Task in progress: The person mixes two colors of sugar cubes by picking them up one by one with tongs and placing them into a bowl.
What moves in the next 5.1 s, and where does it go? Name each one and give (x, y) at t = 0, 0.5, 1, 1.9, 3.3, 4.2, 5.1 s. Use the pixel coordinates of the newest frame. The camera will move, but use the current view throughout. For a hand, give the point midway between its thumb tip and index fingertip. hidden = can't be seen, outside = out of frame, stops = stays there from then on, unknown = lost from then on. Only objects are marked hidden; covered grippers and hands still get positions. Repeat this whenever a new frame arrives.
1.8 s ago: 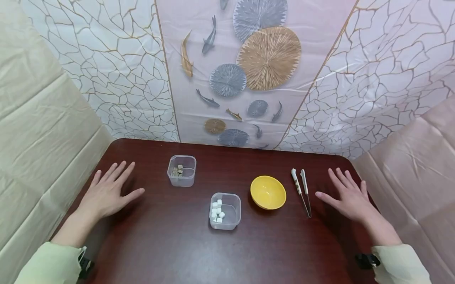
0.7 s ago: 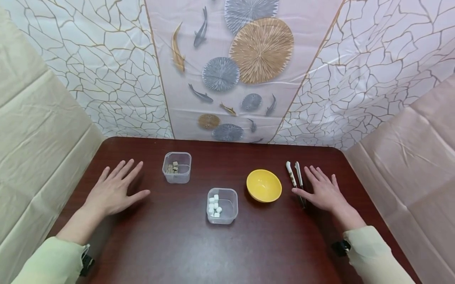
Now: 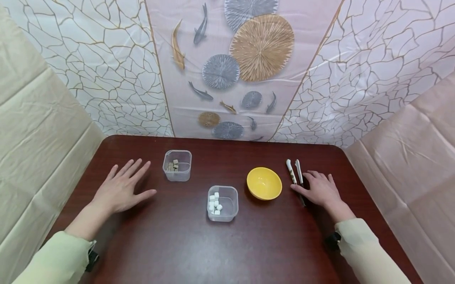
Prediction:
white-tipped metal tongs: (296, 179) (295, 179) (293, 177) (299, 167) (294, 161) (271, 154) (240, 154)
right hand: (301, 179) (300, 180) (301, 183) (304, 172) (295, 162) (274, 156) (245, 156)

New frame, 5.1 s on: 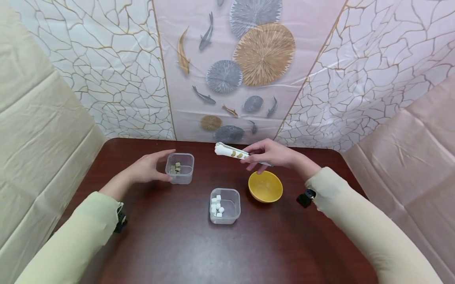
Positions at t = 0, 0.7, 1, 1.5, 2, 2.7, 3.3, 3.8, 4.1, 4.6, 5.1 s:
white-tipped metal tongs: (243, 156) (222, 155) (215, 155) (203, 157) (198, 157) (192, 158) (191, 159) stops
right hand: (247, 159) (228, 156) (221, 157) (210, 158) (207, 158) (203, 158) (201, 159) (201, 160) (199, 156) stops

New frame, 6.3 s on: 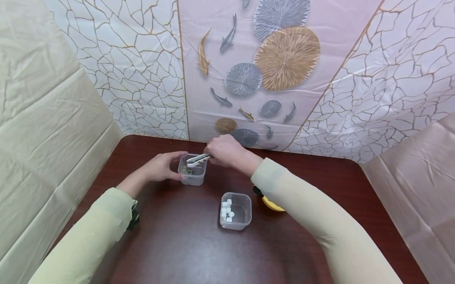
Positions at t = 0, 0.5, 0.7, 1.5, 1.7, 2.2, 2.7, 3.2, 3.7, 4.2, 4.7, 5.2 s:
white-tipped metal tongs: (206, 157) (210, 156) (214, 156) (245, 160) (255, 162) (278, 168) (290, 177) (292, 186) (291, 187) (288, 184) (273, 174) (244, 163)
brown sugar cube: hidden hidden hidden (219, 166) (229, 167) (251, 172) (264, 180) (267, 190) (265, 194) (279, 199) stops
right hand: (217, 158) (220, 157) (223, 157) (254, 159) (264, 163) (287, 169) (299, 178) (300, 188) (297, 189) (295, 185) (280, 175) (250, 164)

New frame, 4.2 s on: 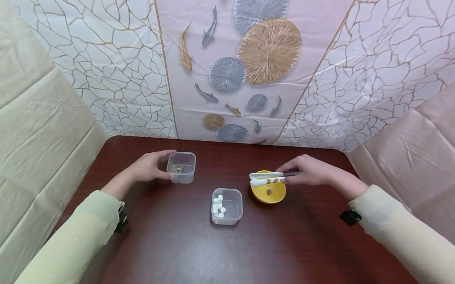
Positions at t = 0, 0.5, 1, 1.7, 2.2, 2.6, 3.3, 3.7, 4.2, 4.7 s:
white-tipped metal tongs: (277, 177) (261, 169) (232, 159) (200, 151) (196, 155) (192, 156) (189, 158) stops
right hand: (283, 178) (268, 169) (238, 159) (211, 150) (207, 154) (204, 154) (198, 152) stops

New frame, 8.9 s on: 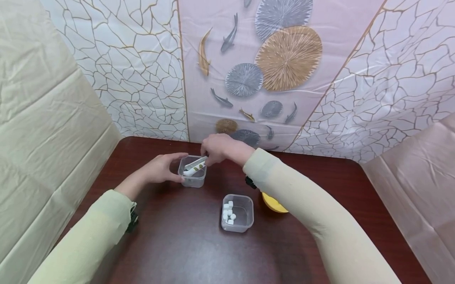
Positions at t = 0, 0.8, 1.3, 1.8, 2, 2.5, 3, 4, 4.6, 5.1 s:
white-tipped metal tongs: (203, 162) (204, 159) (216, 154) (243, 156) (257, 159) (291, 172) (292, 182) (279, 168) (237, 152) (215, 152)
brown sugar cube: hidden hidden hidden (218, 165) (231, 167) (266, 180) (270, 192) (281, 199) stops
right hand: (213, 161) (213, 159) (225, 155) (251, 156) (265, 159) (298, 174) (299, 185) (286, 171) (244, 152) (228, 153)

